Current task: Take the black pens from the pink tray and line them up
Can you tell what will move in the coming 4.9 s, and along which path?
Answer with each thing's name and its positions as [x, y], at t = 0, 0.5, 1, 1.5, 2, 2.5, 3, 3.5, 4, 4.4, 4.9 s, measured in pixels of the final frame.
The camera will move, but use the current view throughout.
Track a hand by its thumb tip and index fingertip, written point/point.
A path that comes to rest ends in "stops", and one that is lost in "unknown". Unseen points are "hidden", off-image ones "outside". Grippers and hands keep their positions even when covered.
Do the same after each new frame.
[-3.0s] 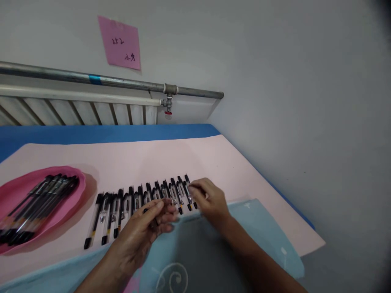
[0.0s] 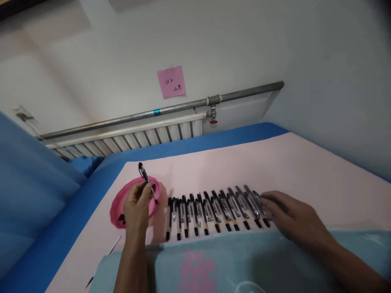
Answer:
black pen with clear barrel: [148, 182] [218, 209] [226, 220] [227, 224] [227, 226] [228, 222] [229, 222] [229, 221] [226, 222] [230, 220] [267, 200]
thin black ink refill: hidden hidden hidden hidden hidden hidden hidden hidden [203, 206] [199, 203] [193, 200]
clear and black pen cap: [142, 170] [205, 192] [192, 202] [193, 203] [192, 203] [194, 204] [195, 205] [194, 205] [183, 201] [200, 220] [175, 206]
left hand: [153, 185]/[152, 184] [208, 196]/[210, 193] [202, 198]/[205, 194] [206, 198]/[210, 196] [205, 197]/[208, 195] [207, 199]/[209, 196] [208, 200]/[211, 197] [207, 199]/[209, 196] [196, 192]/[196, 192] [207, 204]/[206, 200] [181, 191]/[177, 191]
right hand: [262, 200]/[258, 200] [238, 235]/[240, 244] [237, 231]/[246, 251] [236, 234]/[242, 248] [236, 229]/[235, 240] [237, 235]/[236, 234] [236, 229]/[232, 237] [237, 229]/[236, 233] [236, 232]/[238, 233] [236, 228]/[238, 231] [273, 208]/[270, 211]

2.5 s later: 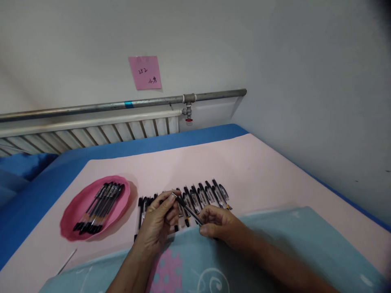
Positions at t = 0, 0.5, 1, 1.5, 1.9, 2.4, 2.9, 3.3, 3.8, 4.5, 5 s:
black pen with clear barrel: [194, 216] [195, 216] [195, 214] [193, 216] [197, 214] [228, 191] [228, 194] stops
thin black ink refill: hidden hidden hidden [172, 203] [168, 201] [163, 198] [179, 211] [200, 219] [232, 186] [232, 195] [232, 195]
clear and black pen cap: [162, 203] [162, 203] [162, 203] [151, 201] [167, 217] [141, 207] [159, 211] [169, 207] [177, 210] [184, 227] [196, 237]
left hand: [175, 196]/[178, 193] [176, 197]/[179, 193] [175, 196]/[178, 192] [165, 190]/[166, 189] [175, 200]/[175, 197] [148, 190]/[145, 191] [167, 195]/[164, 194] [184, 202]/[181, 202] [192, 204]/[192, 202] [194, 207]/[195, 206] [199, 214]/[204, 209]
right hand: [200, 227]/[201, 226] [200, 222]/[197, 229] [201, 221]/[201, 225] [200, 224]/[203, 224] [201, 221]/[203, 223] [232, 198]/[230, 200] [232, 194]/[229, 197] [229, 199]/[223, 200] [236, 196]/[233, 197] [238, 193]/[234, 196] [210, 229]/[203, 226]

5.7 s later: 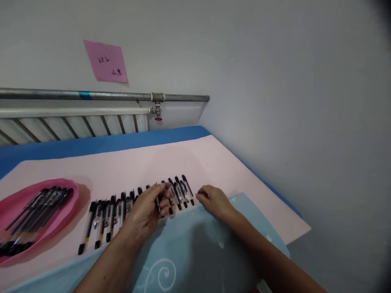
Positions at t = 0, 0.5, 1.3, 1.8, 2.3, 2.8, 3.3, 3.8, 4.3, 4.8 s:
clear and black pen cap: [158, 203] [159, 204] [195, 183] [190, 186] stops
black pen with clear barrel: hidden hidden hidden hidden hidden hidden [148, 196] [156, 212] [159, 210] [161, 211]
clear and black pen cap: hidden hidden hidden hidden hidden hidden [135, 178] [107, 186] [125, 198] [123, 198]
left hand: [165, 184]/[169, 185] [163, 186]/[168, 184] [136, 173]/[144, 170] unknown
right hand: [200, 193]/[199, 196] [198, 189]/[195, 192] [195, 182]/[195, 181] [193, 183]/[194, 186] [192, 181]/[193, 184] [191, 180]/[192, 184] [165, 206]/[159, 208] [162, 217]/[163, 224] [164, 214]/[163, 223] [164, 217]/[163, 220]

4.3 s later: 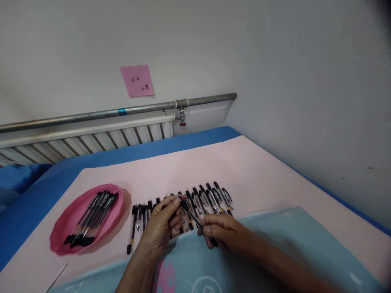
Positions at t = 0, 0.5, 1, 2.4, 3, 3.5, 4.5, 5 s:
black pen with clear barrel: [199, 223] [200, 224] [198, 220] [198, 211] [231, 188] [229, 196] [232, 198] [232, 198]
thin black ink refill: hidden hidden hidden [177, 197] [157, 197] [171, 204] [235, 201] [235, 199]
clear and black pen cap: [164, 208] [163, 208] [163, 208] [159, 209] [138, 208] [152, 210] [180, 215] [180, 216]
left hand: [180, 199]/[185, 197] [178, 199]/[183, 197] [177, 199]/[182, 195] [168, 197]/[167, 193] [141, 192]/[139, 192] [158, 195]/[155, 195] [196, 210]/[196, 204] [195, 209]/[195, 206]
right hand: [204, 228]/[203, 237] [205, 231]/[203, 234] [206, 223]/[201, 228] [206, 219]/[210, 217] [237, 195]/[234, 199] [238, 200]/[234, 201] [234, 202]/[230, 206] [241, 200]/[236, 201]

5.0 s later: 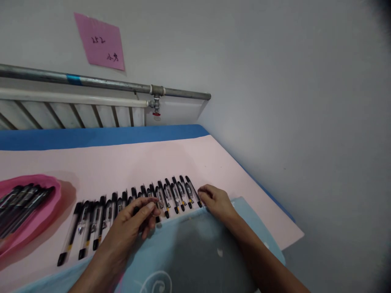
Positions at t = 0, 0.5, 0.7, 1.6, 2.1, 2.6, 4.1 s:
clear and black pen cap: [137, 211] [135, 211] [134, 211] [150, 232] [147, 226] [157, 224] [195, 187]
left hand: [155, 203]/[156, 199] [154, 203]/[156, 201] [154, 203]/[155, 200] [159, 207]/[168, 202] [159, 204]/[164, 204] [160, 202]/[167, 204] [15, 204]/[9, 203]
right hand: [201, 192]/[197, 193] [207, 209]/[199, 203] [206, 208]/[198, 204] [158, 228]/[154, 227] [204, 196]/[201, 197] [196, 205]/[190, 207] [200, 183]/[200, 183]

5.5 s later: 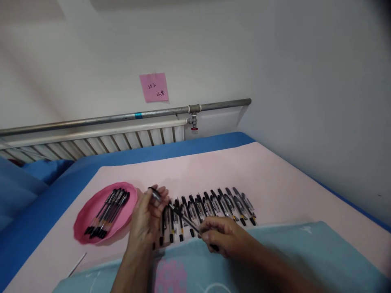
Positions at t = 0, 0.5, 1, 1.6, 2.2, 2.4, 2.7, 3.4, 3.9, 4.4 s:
black pen with clear barrel: [193, 225] [198, 225] [198, 223] [201, 226] [200, 221] [220, 221] [260, 195] [254, 206] stops
thin black ink refill: hidden hidden hidden hidden [175, 205] [167, 202] [178, 209] [195, 222] [217, 235] [260, 198]
clear and black pen cap: [155, 194] [164, 203] [163, 203] [163, 203] [155, 208] [147, 207] [163, 212] [176, 214] [191, 217] [179, 212]
left hand: [154, 191]/[156, 188] [177, 199]/[180, 197] [175, 197]/[178, 196] [176, 198]/[178, 197] [158, 191]/[157, 192] [149, 191]/[148, 192] [165, 197]/[166, 196] [186, 204]/[184, 204] [207, 213]/[206, 214] [192, 207]/[188, 205]
right hand: [204, 234]/[202, 237] [204, 232]/[203, 238] [201, 232]/[202, 231] [201, 229]/[202, 231] [210, 230]/[213, 234] [229, 223]/[230, 230] [265, 199]/[259, 201] [262, 203]/[259, 207] [233, 258]/[228, 260] [269, 209]/[263, 209]

